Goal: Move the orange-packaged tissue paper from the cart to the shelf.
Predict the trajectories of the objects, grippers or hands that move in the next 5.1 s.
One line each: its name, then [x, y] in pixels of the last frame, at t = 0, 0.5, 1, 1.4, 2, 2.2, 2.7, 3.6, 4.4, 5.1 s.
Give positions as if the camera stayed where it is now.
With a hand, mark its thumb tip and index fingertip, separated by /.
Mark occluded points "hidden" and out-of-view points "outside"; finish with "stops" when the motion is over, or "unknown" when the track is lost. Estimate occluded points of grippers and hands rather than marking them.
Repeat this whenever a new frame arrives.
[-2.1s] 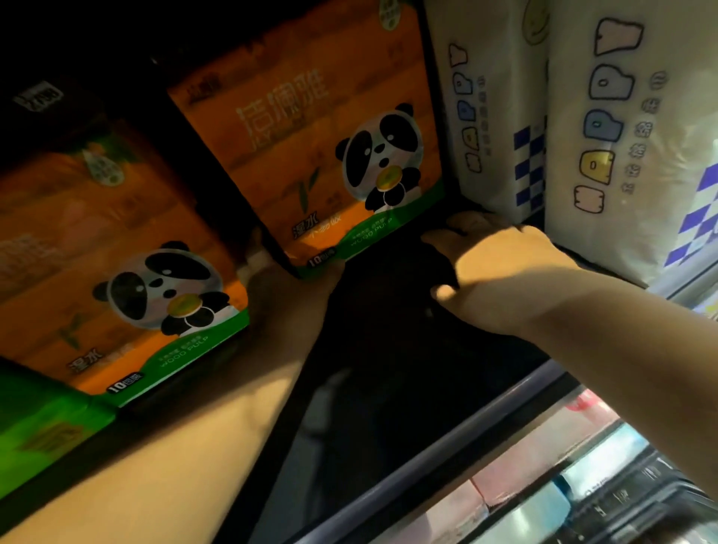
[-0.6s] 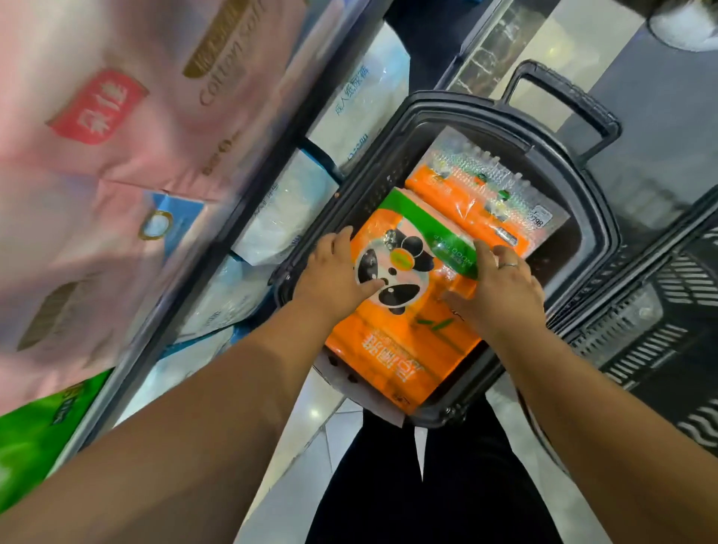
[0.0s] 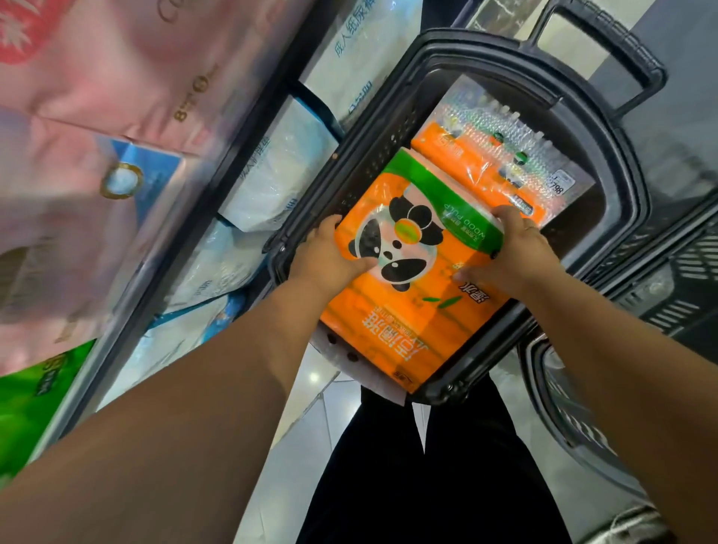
orange panda tissue pack: [411, 273] [406, 280] [417, 299] [408, 306] [396, 283] [415, 294] [423, 293] hidden hidden hidden
left hand: [377, 257]/[336, 213] [376, 249]/[340, 219] [407, 267]/[379, 215] [410, 277]/[375, 203] [373, 218]/[334, 122] [365, 218]/[290, 153] [330, 290]/[309, 219] unknown
right hand: [455, 276]/[495, 206] [460, 285]/[496, 216] [425, 259]/[426, 157] [426, 277]/[381, 197] [467, 274]/[485, 198] [486, 306]/[509, 251] [537, 347]/[540, 275] unknown

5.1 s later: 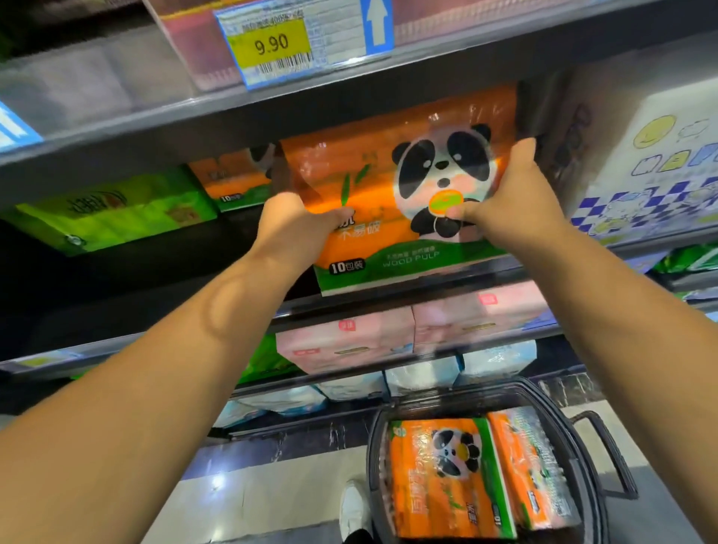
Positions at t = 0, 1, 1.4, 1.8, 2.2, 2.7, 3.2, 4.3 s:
orange panda tissue pack: [402, 191] [409, 142] [412, 134] [415, 126] [417, 118] [430, 158] hidden hidden
left hand: [352, 200]/[333, 196] [386, 197]/[352, 191] unknown
right hand: [450, 204]/[495, 156] [436, 238]/[431, 195] unknown

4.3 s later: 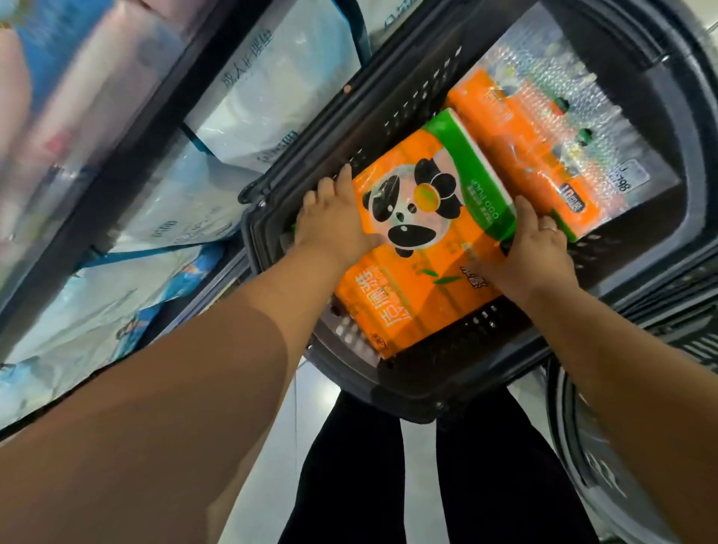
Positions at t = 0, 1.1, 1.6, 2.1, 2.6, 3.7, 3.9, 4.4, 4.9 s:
orange panda tissue pack: [421, 233] [427, 295] [405, 282] [456, 222] hidden hidden hidden hidden hidden
left hand: [386, 233]/[342, 159] [399, 308]/[368, 264] [360, 294]/[318, 242] [343, 235]/[249, 198] [199, 381]/[181, 246] unknown
right hand: [466, 256]/[526, 193] [408, 251]/[374, 192] [418, 256]/[384, 172] [521, 218]/[541, 169] unknown

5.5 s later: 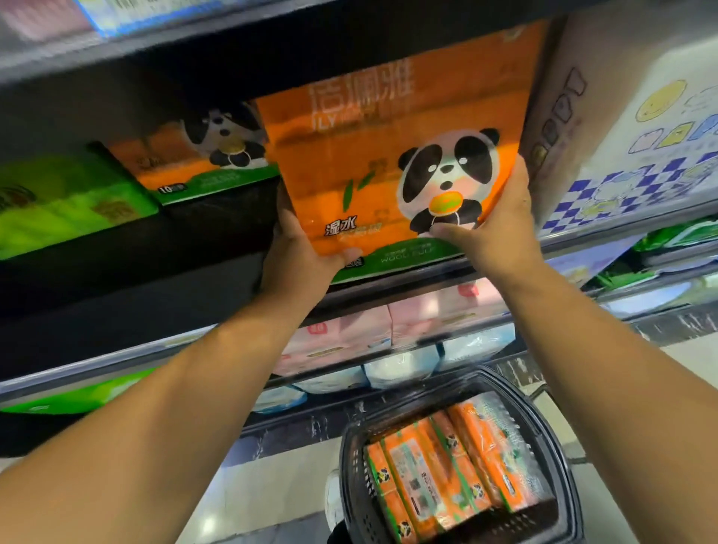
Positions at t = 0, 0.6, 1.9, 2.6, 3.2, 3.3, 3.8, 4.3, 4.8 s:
orange panda tissue pack: [398, 157] [404, 127] hidden hidden hidden hidden hidden [420, 143] [420, 143]
orange panda tissue pack: [499, 451] [499, 451] [499, 451] [486, 431] [498, 443] [501, 444] [509, 483] [464, 494] [364, 516]
left hand: [361, 248]/[295, 188] [360, 201]/[321, 179] [459, 468]/[464, 406] [465, 444]/[481, 405] [475, 440]/[491, 407] [475, 442]/[493, 409] [485, 463]/[499, 397] [432, 456]/[403, 374] [269, 462]/[265, 389]
right hand: [420, 221]/[494, 155] [443, 194]/[474, 156] [487, 482]/[520, 450] [486, 474]/[516, 442] [493, 480]/[531, 458] [496, 482]/[536, 461] [525, 530]/[544, 458] [518, 514]/[501, 402] [442, 477]/[477, 391]

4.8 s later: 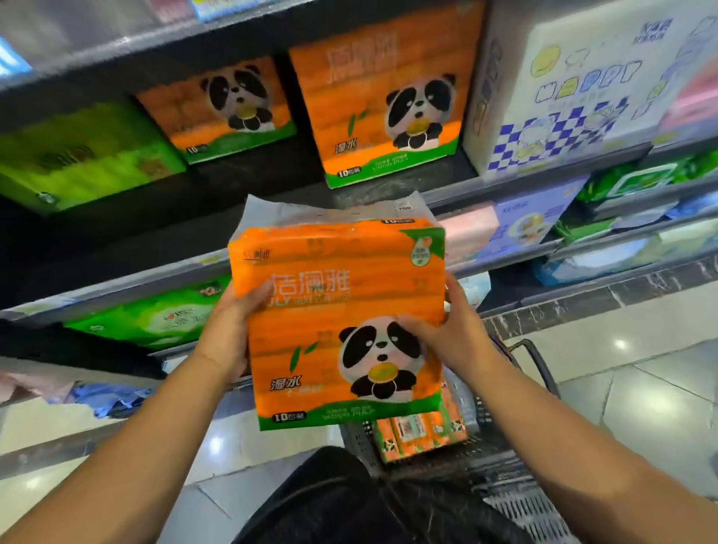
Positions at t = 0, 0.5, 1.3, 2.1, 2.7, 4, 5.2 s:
orange panda tissue pack: [342, 323] [283, 270] [205, 202] [194, 171] [208, 155] [212, 91] hidden
left hand: [283, 280]/[278, 264] [196, 230]/[184, 227] [151, 231]/[86, 179] [170, 212]/[95, 162] [187, 194]/[110, 158] [205, 180]/[161, 151] [415, 383]/[417, 351]
right hand: [396, 316]/[424, 269] [330, 242]/[364, 207] [254, 217]/[275, 155] [258, 192]/[270, 157] [256, 208]/[252, 177] [261, 183]/[268, 149] [433, 396]/[447, 376]

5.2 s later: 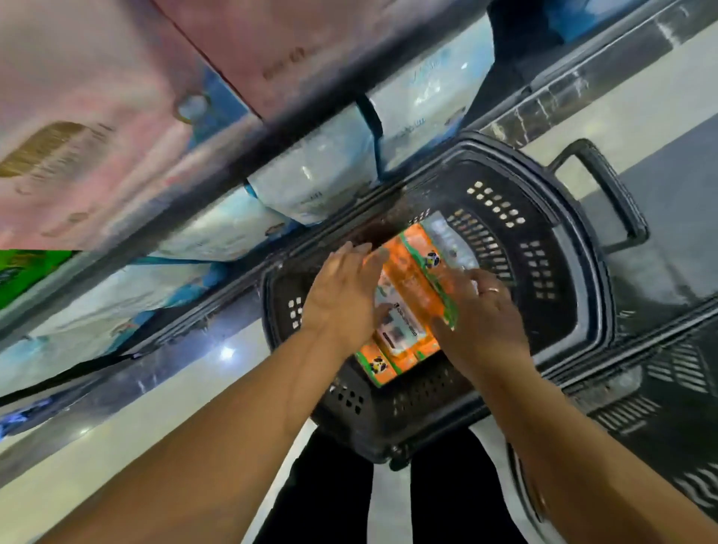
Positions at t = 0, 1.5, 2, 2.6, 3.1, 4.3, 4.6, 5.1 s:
orange panda tissue pack: [402, 305] [402, 325] [417, 348] [422, 353] [384, 413] hidden hidden hidden
left hand: [394, 295]/[384, 234] [417, 396]/[413, 355] [383, 371]/[383, 341] [365, 307]/[337, 291] [280, 343]/[308, 338] unknown
right hand: [434, 307]/[451, 261] [420, 275]/[485, 270] [431, 301]/[482, 296] [496, 300]/[506, 247] [496, 285]/[500, 198] unknown

